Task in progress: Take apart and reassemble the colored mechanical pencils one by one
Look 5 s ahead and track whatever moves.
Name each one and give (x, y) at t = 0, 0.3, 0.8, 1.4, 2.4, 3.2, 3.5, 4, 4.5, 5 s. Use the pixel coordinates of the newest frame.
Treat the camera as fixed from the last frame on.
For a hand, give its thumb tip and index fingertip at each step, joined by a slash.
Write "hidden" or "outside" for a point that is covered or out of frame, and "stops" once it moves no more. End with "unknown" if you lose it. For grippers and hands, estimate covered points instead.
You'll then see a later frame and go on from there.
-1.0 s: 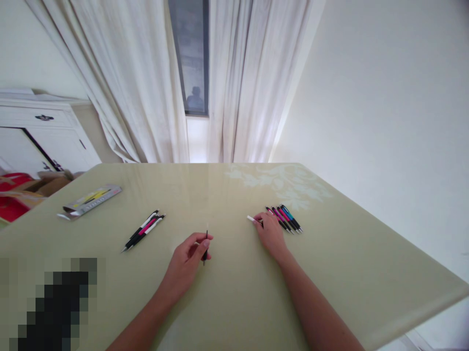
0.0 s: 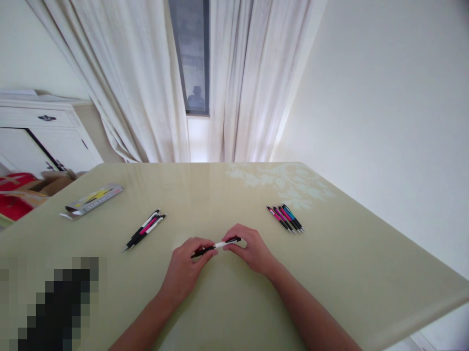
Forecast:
black pencil grip section: (203, 251) (202, 250) (203, 249) (205, 251) (214, 242) (216, 242) (217, 241) (216, 242) stops
left hand: (216, 250)/(215, 247) (216, 247)/(216, 245) (216, 249)/(214, 247) (217, 250)/(216, 247) (212, 245)/(209, 238) (213, 244)/(212, 247) (213, 243)/(214, 250) (211, 241)/(214, 244) (213, 248)/(214, 244) (212, 247)/(214, 243)
right hand: (223, 246)/(222, 244) (223, 246)/(224, 243) (221, 247)/(221, 245) (219, 249)/(221, 249) (228, 233)/(230, 244) (229, 233)/(231, 243) (230, 233)/(231, 242) (229, 234)/(231, 241) (229, 233)/(231, 237) (229, 234)/(230, 230)

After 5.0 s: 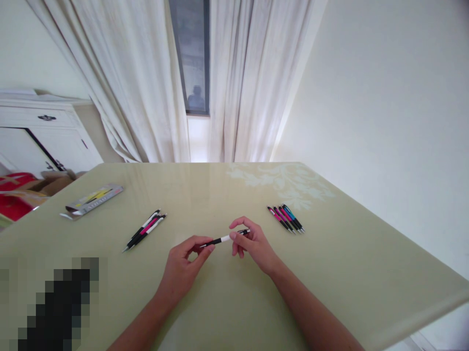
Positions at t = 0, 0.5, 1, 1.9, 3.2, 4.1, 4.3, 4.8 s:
white pencil barrel with black clip: (234, 235) (234, 237) (241, 221) hidden (281, 213) stops
black pencil grip section: (213, 242) (215, 245) (226, 238) hidden (289, 226) stops
white pencil barrel with black clip: (155, 224) (155, 224) (155, 224) (169, 225) (228, 238) (228, 247) stops
black pencil grip section: (141, 238) (141, 238) (141, 238) hidden (210, 241) (210, 248) stops
left hand: (213, 247)/(214, 243) (214, 248)/(215, 246) (214, 248)/(215, 246) (163, 232)/(164, 229) (203, 241)/(203, 248) (209, 251)/(211, 251) (205, 245)/(204, 261) (209, 248)/(210, 252)
right hand: (229, 234)/(231, 230) (227, 240)/(229, 231) (230, 230)/(227, 235) (260, 212)/(262, 216) (230, 238)/(231, 246) (226, 248)/(227, 254) (224, 248)/(224, 250) (224, 247)/(223, 248)

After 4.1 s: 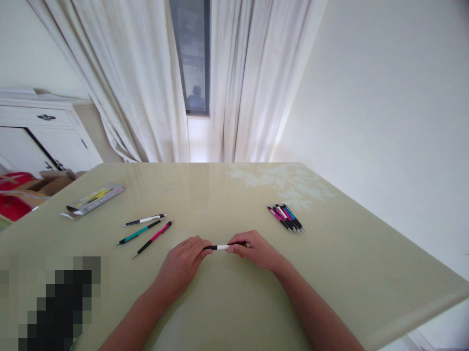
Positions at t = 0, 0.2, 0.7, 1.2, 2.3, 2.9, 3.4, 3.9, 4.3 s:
white pencil barrel with black clip: (229, 246) (227, 244) (226, 245) (225, 245) (226, 243) (230, 237) (250, 219) (255, 220) (255, 220)
black pencil grip section: (211, 248) (211, 247) (210, 248) (207, 247) (208, 249) (199, 242) (193, 243) (198, 252) (194, 242)
thin dark refill tube: hidden hidden hidden hidden hidden (209, 240) (209, 237) (220, 246) (235, 222)
left hand: (210, 250)/(212, 251) (206, 245)/(205, 261) (210, 247)/(211, 251) (211, 248)/(212, 248) (212, 250)/(213, 250) (204, 241)/(208, 242) (205, 237)/(201, 243) (215, 247)/(206, 256) (205, 239)/(205, 244)
right hand: (227, 247)/(228, 254) (225, 248)/(224, 250) (225, 247)/(224, 247) (224, 246)/(224, 247) (225, 245)/(226, 245) (231, 239)/(228, 239) (250, 222)/(247, 220) (222, 247)/(222, 247) (246, 225)/(246, 229)

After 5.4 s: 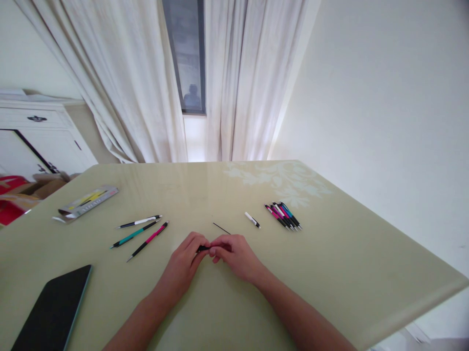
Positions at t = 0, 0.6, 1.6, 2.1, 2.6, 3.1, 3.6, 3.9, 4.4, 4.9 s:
black pencil grip section: (203, 249) hidden (203, 249) (204, 249) (204, 251) (240, 222) stops
thin dark refill tube: (222, 229) (222, 229) (222, 229) (222, 229) (222, 229) (222, 229) (222, 229) (220, 233) (213, 247) (222, 249)
left hand: (208, 248)/(210, 250) (205, 252)/(212, 254) (209, 249)/(210, 249) (210, 249)/(211, 248) (213, 253)/(211, 250) (200, 241)/(202, 239) (199, 240)/(205, 234) (203, 242)/(207, 237) (206, 246)/(207, 244) (210, 247)/(210, 250)
right hand: (212, 253)/(207, 254) (212, 255)/(207, 257) (232, 231)/(234, 234) (232, 229)/(232, 231) (212, 250)/(212, 252) (244, 224)/(245, 225) (231, 228)/(232, 226) (229, 234)/(222, 235) (225, 249)/(216, 243) (219, 249)/(210, 241)

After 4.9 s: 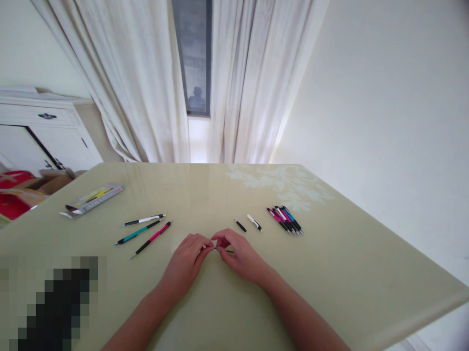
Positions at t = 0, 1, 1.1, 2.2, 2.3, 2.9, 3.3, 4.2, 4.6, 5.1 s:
black pencil grip section: (240, 225) (240, 225) (240, 225) (240, 225) (240, 225) (240, 225) (239, 223) (222, 231) stops
thin dark refill tube: (224, 250) (225, 248) (225, 248) (220, 246) (221, 246) (214, 251) (216, 238) (213, 240) (215, 243) (212, 240)
left hand: (212, 247)/(211, 251) (214, 249)/(214, 252) (213, 248)/(213, 251) (207, 243)/(211, 242) (209, 243)/(212, 244) (211, 251)/(213, 253) (207, 241)/(212, 241) (210, 241)/(209, 240) (211, 239)/(212, 240) (211, 241)/(215, 241)
right hand: (220, 249)/(212, 241) (219, 252)/(211, 247) (221, 250)/(211, 246) (214, 247)/(210, 247) (214, 248)/(211, 248) (213, 256)/(213, 251) (241, 225)/(239, 220) (221, 233)/(223, 230) (221, 234)/(221, 232) (224, 233)/(226, 230)

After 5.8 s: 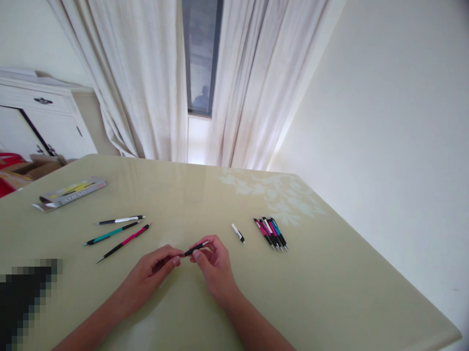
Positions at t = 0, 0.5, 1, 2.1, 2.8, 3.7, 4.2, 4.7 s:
white pencil barrel with black clip: (238, 232) (238, 232) (238, 232) (209, 240) (196, 255) (196, 266) (197, 258) (205, 252)
black pencil grip section: (194, 250) (194, 249) (193, 256) (171, 258) (177, 261) (178, 266) (176, 257) (185, 252)
left hand: (181, 259)/(187, 258) (184, 256)/(191, 255) (183, 254)/(186, 249) (182, 255)/(190, 253) (186, 260)/(189, 251) (187, 267)/(191, 266) (185, 260)/(188, 250) (178, 247)/(181, 251)
right hand: (195, 251)/(199, 246) (194, 251)/(198, 246) (195, 258)/(197, 255) (210, 242)/(209, 241) (200, 255)/(197, 256) (198, 255)/(196, 267) (200, 254)/(200, 266) (205, 250)/(207, 261)

